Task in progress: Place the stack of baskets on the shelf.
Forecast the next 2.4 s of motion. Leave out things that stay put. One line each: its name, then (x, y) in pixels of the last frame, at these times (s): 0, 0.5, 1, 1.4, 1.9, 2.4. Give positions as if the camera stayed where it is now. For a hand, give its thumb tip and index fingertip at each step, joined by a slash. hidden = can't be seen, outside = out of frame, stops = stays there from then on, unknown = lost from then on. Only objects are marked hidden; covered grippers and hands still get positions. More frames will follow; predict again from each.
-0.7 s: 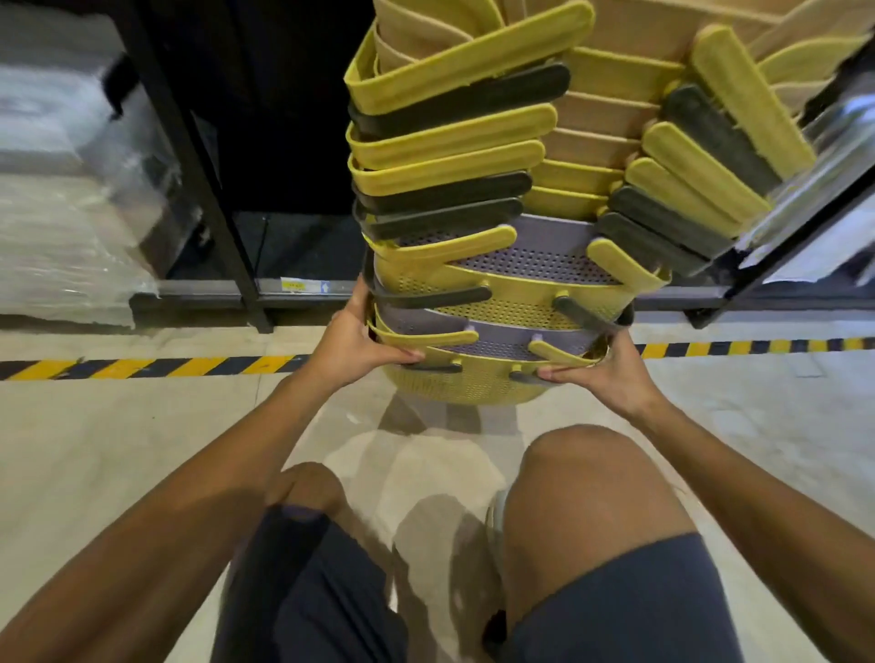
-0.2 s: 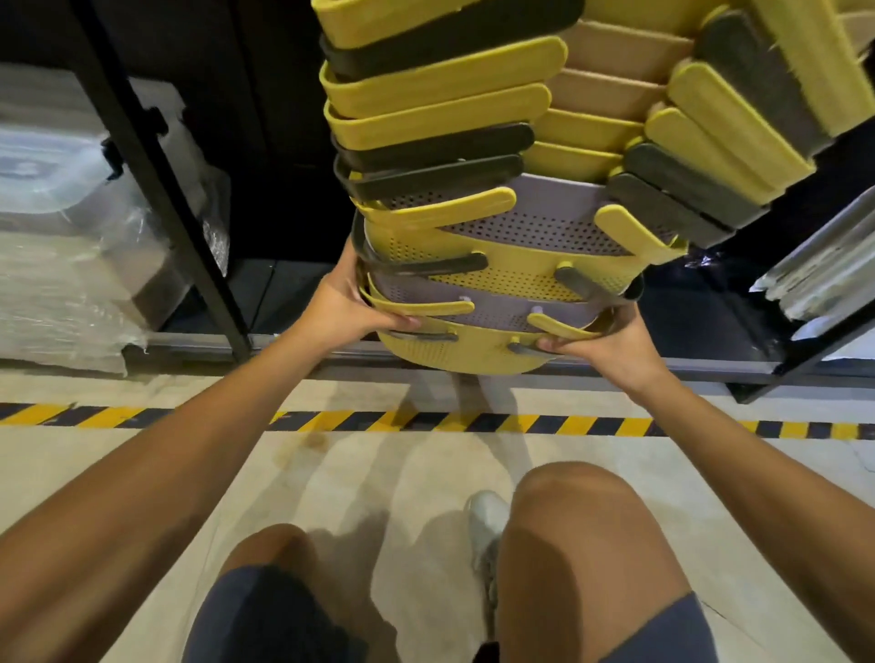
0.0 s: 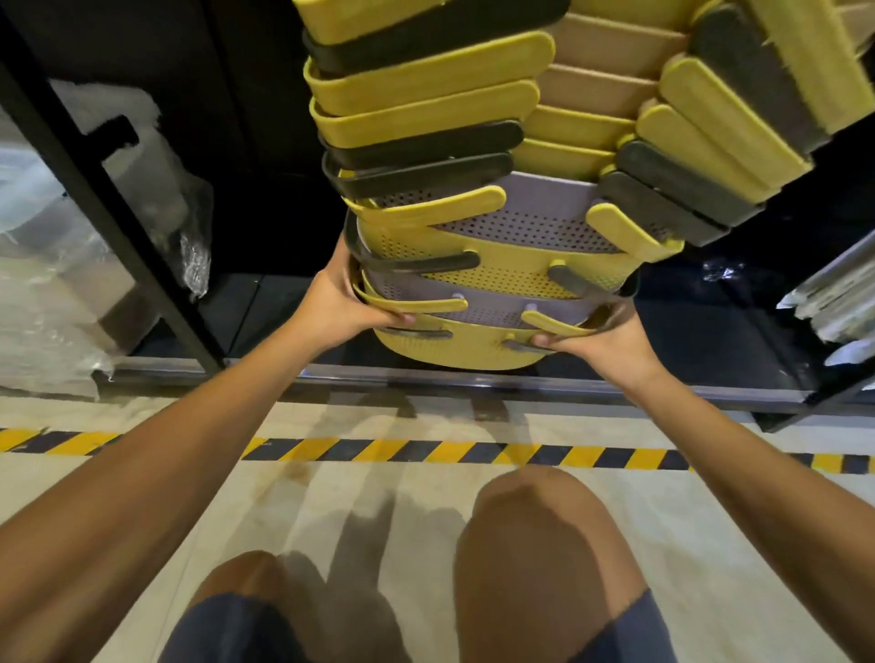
stack of plastic baskets: (529, 167) (518, 189) (492, 192) (493, 192) (497, 187) (504, 195)
left hand: (417, 319)/(376, 225) (447, 300)/(411, 236) (443, 308)/(409, 260) (449, 305)/(413, 262) (448, 301)/(417, 262) (440, 302)/(405, 266)
right hand: (541, 342)/(572, 285) (534, 319)/(553, 276) (521, 315)/(545, 263) (518, 313)/(541, 276) (518, 308)/(539, 278) (518, 308)/(542, 284)

